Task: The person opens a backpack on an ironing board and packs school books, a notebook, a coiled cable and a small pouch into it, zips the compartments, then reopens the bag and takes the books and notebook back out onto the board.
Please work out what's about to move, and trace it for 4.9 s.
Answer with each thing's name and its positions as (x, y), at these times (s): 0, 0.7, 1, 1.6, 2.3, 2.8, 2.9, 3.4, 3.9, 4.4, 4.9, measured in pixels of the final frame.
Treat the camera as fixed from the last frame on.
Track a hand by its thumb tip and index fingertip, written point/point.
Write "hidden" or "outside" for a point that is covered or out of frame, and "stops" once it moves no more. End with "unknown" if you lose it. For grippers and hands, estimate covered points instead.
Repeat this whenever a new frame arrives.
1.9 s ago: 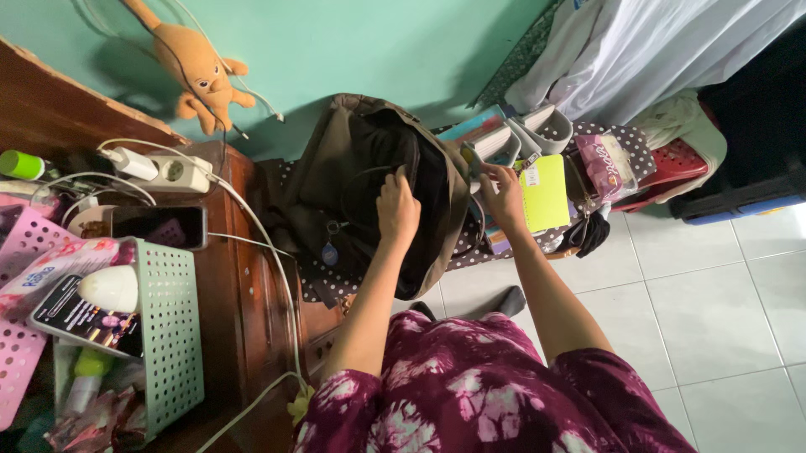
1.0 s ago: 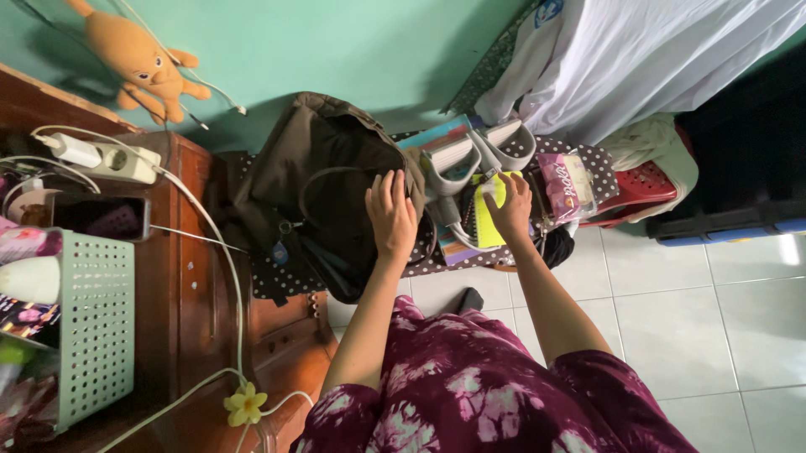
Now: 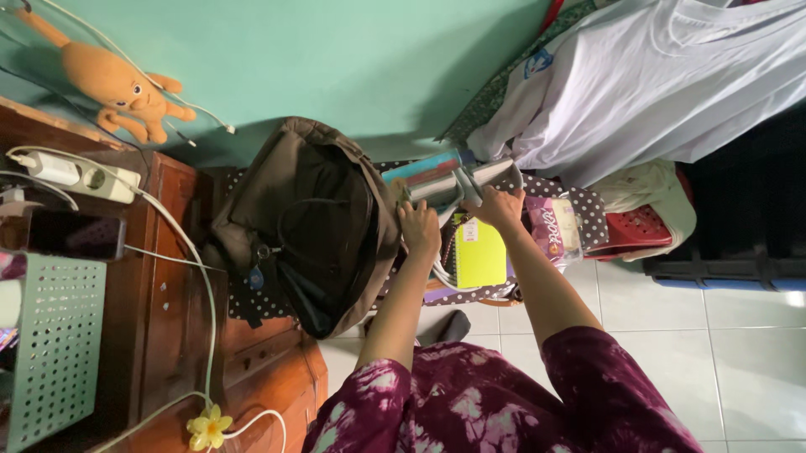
gray pedal resistance band with coiled tubes: (462, 186) (503, 176) (514, 175) (572, 185) (489, 186) (417, 185) (414, 185) (416, 191) (415, 190) (426, 195) (434, 189)
neon yellow spiral notebook: (480, 253) (480, 253) (482, 249) (519, 260) (519, 260) (467, 271) (471, 256) (467, 260) (468, 264) (470, 265) (477, 261)
purple IPS textbook: (441, 293) (441, 293) (441, 293) (441, 293) (441, 293) (441, 293) (441, 293) (484, 222) (486, 212) (529, 197) (539, 201)
left hand: (429, 219)/(429, 219) (463, 237)/(452, 209) (456, 236)/(453, 217) (487, 194)/(483, 199) (477, 228)/(473, 228) (426, 226)/(421, 226) (426, 225)/(421, 225) (428, 228)/(420, 235) (428, 229)/(420, 232) (442, 230)/(435, 228) (445, 223)/(429, 223)
right hand: (464, 207)/(486, 200) (504, 194)/(506, 194) (517, 197)/(517, 188) (552, 206)/(578, 203) (474, 204)/(499, 200) (437, 229)/(438, 213) (476, 222)/(479, 207) (484, 212)/(485, 215) (492, 207)/(498, 208) (543, 200)/(559, 202) (581, 215)/(590, 212)

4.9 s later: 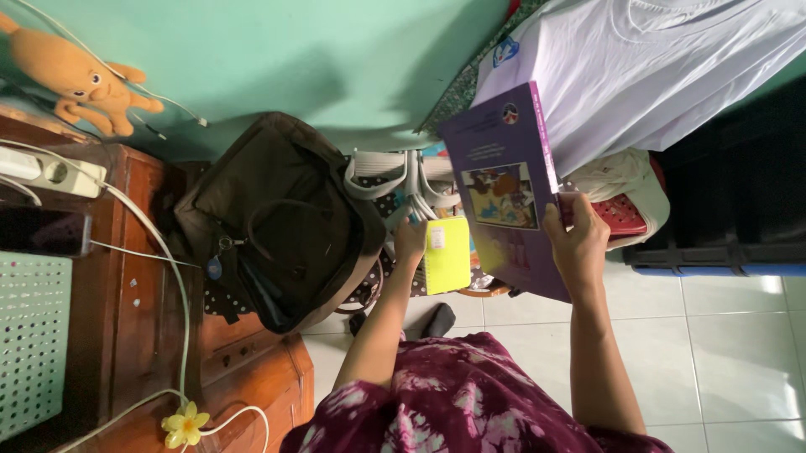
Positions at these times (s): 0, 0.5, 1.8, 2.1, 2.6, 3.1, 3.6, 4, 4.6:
olive-brown backpack: (280, 220) (280, 220) (265, 240) (268, 219) (258, 240) (255, 220) (241, 219) (247, 214) (253, 220)
gray pedal resistance band with coiled tubes: (411, 182) hidden hidden hidden (354, 186) (354, 186) (354, 186) (354, 186) (381, 185)
neon yellow spiral notebook: (447, 254) hidden (407, 260) stops
purple IPS textbook: (506, 193) (427, 197) (330, 165) (363, 177) (372, 233) (293, 227) (298, 222) (287, 240) (287, 240)
left hand: (424, 217)/(409, 217) (382, 218)/(381, 207) (346, 260)/(346, 243) (323, 232)/(326, 228) (215, 142)/(220, 145) (241, 156)/(239, 161) (231, 176)/(233, 173) (253, 193)/(253, 186) (275, 217)/(275, 209)
right hand: (549, 205)/(557, 202) (501, 183)/(480, 184) (419, 195)/(404, 184) (446, 214)/(433, 199) (452, 238)/(445, 238) (339, 223)/(335, 218) (322, 216)/(330, 220) (383, 225)/(386, 208) (405, 203)/(393, 171)

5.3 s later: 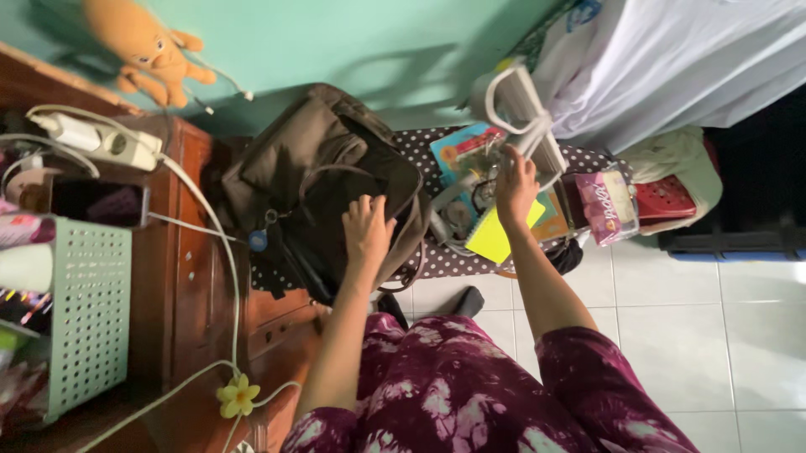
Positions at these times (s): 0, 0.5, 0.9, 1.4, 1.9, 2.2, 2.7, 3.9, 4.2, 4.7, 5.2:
olive-brown backpack: (325, 189) (326, 190) (326, 190) (326, 190) (326, 190) (325, 191) (297, 194) (309, 195) (322, 191) stops
gray pedal resistance band with coiled tubes: (519, 138) (563, 133) (562, 137) (531, 167) (532, 174) (532, 174) (532, 174) (521, 185) (530, 180) (531, 169) (499, 165)
neon yellow spiral notebook: (501, 233) (519, 235) (508, 230) (452, 174) (407, 169) (411, 152) (394, 190) hidden hidden hidden hidden
left hand: (394, 219)/(384, 195) (505, 231)/(508, 195) (484, 219)/(485, 212) (416, 181)/(415, 176) (378, 177)/(381, 175) (387, 247)/(367, 224) (302, 197)/(296, 205) (331, 222)/(324, 226) (327, 206)/(322, 209) (339, 203)/(334, 205) (337, 200)/(331, 200)
right hand: (503, 171)/(507, 148) (533, 174)/(557, 150) (538, 171)/(564, 147) (524, 193)/(522, 171) (435, 181)/(430, 168) (442, 169)/(433, 158) (432, 200)/(423, 189) (500, 193)/(540, 147) (514, 197)/(541, 138) (533, 179)/(550, 141) (521, 155)/(490, 163)

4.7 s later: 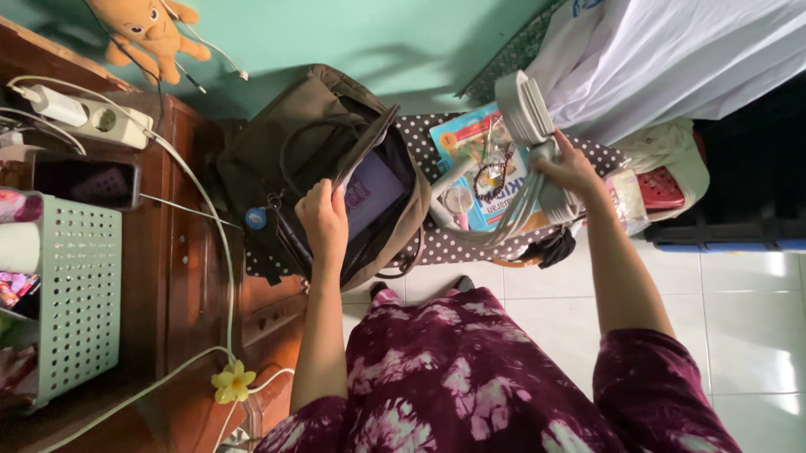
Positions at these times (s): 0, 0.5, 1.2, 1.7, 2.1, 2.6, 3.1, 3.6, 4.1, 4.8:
olive-brown backpack: (325, 174) (325, 173) (321, 180) (304, 187) (285, 183) (266, 175) (258, 175) (258, 175) (266, 172) (297, 168)
gray pedal resistance band with coiled tubes: (529, 157) (497, 154) (578, 103) (380, 187) (338, 198) (331, 213) (319, 206) (319, 219) (322, 213) hidden
left hand: (340, 187)/(335, 189) (338, 185)/(332, 184) (305, 173)/(302, 180) (263, 146)/(265, 148) (247, 131)/(247, 123) (230, 134)/(228, 123) (251, 161)/(251, 155) (270, 170)/(268, 165) (275, 181)/(270, 175) (367, 221)/(365, 199)
right hand: (535, 167)/(552, 129) (526, 140)/(494, 148) (555, 96)/(514, 89) (403, 177)/(368, 186) (351, 185)/(328, 204) (323, 182)/(314, 198) (336, 173)/(338, 160) (334, 199)/(341, 179) (349, 200)/(352, 193) (417, 222)/(416, 212)

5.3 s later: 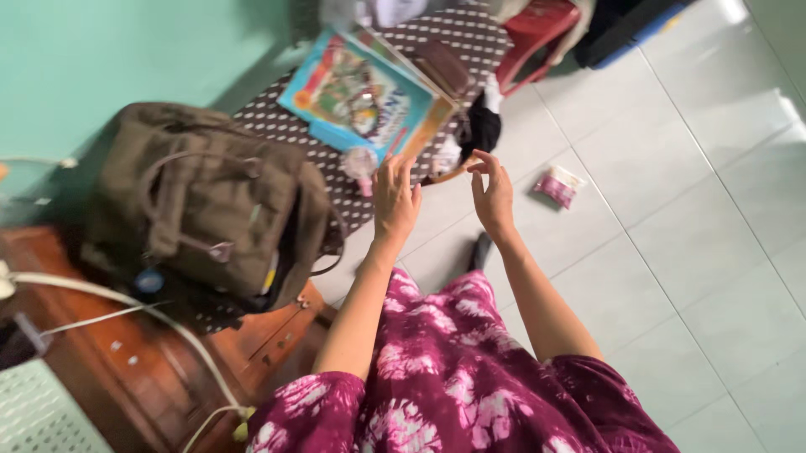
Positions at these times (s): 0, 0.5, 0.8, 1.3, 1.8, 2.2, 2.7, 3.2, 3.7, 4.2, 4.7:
olive-brown backpack: (208, 208) (208, 208) (208, 208) (208, 208) (208, 208) (208, 208) (208, 208) (168, 261) (146, 267) (124, 265) (135, 265)
pink and clear snack packet: (558, 186) (558, 186) (558, 186) (542, 208) (546, 178) (532, 146) (303, 212) (253, 218) (131, 263) (154, 224) (137, 231)
left hand: (420, 186)/(412, 157) (521, 206)/(520, 183) (532, 222)/(532, 199) (528, 216)/(518, 198) (521, 179)/(514, 175) (499, 164)/(491, 152) (268, 253)/(253, 240) (202, 265)/(189, 250) (58, 256)/(74, 249) (96, 272)/(105, 261) (120, 265)/(125, 255)
right hand: (476, 173)/(477, 152) (564, 198)/(574, 184) (552, 219)/(570, 207) (543, 212)/(551, 220) (555, 182)/(551, 179) (541, 149)/(531, 150) (345, 196)/(331, 191) (301, 196)/(290, 199) (219, 239)/(186, 226) (239, 192)/(208, 173) (334, 134)/(348, 98)

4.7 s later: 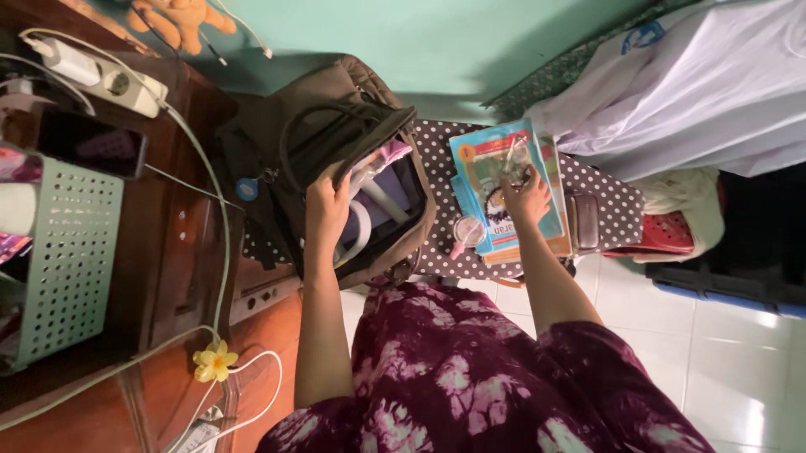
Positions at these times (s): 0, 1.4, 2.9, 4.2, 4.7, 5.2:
slim blue case: (465, 198) (465, 198) (465, 198) (410, 151) (374, 170) (337, 190)
left hand: (347, 170)/(348, 163) (316, 155)/(318, 145) (314, 144)/(317, 134) (300, 135)/(300, 125) (312, 151)/(312, 137) (324, 158)/(326, 148)
right hand: (501, 182)/(533, 167) (383, 138)/(389, 116) (334, 171)/(328, 154) (428, 176)/(434, 162) (332, 169)/(331, 149) (441, 197)/(442, 187)

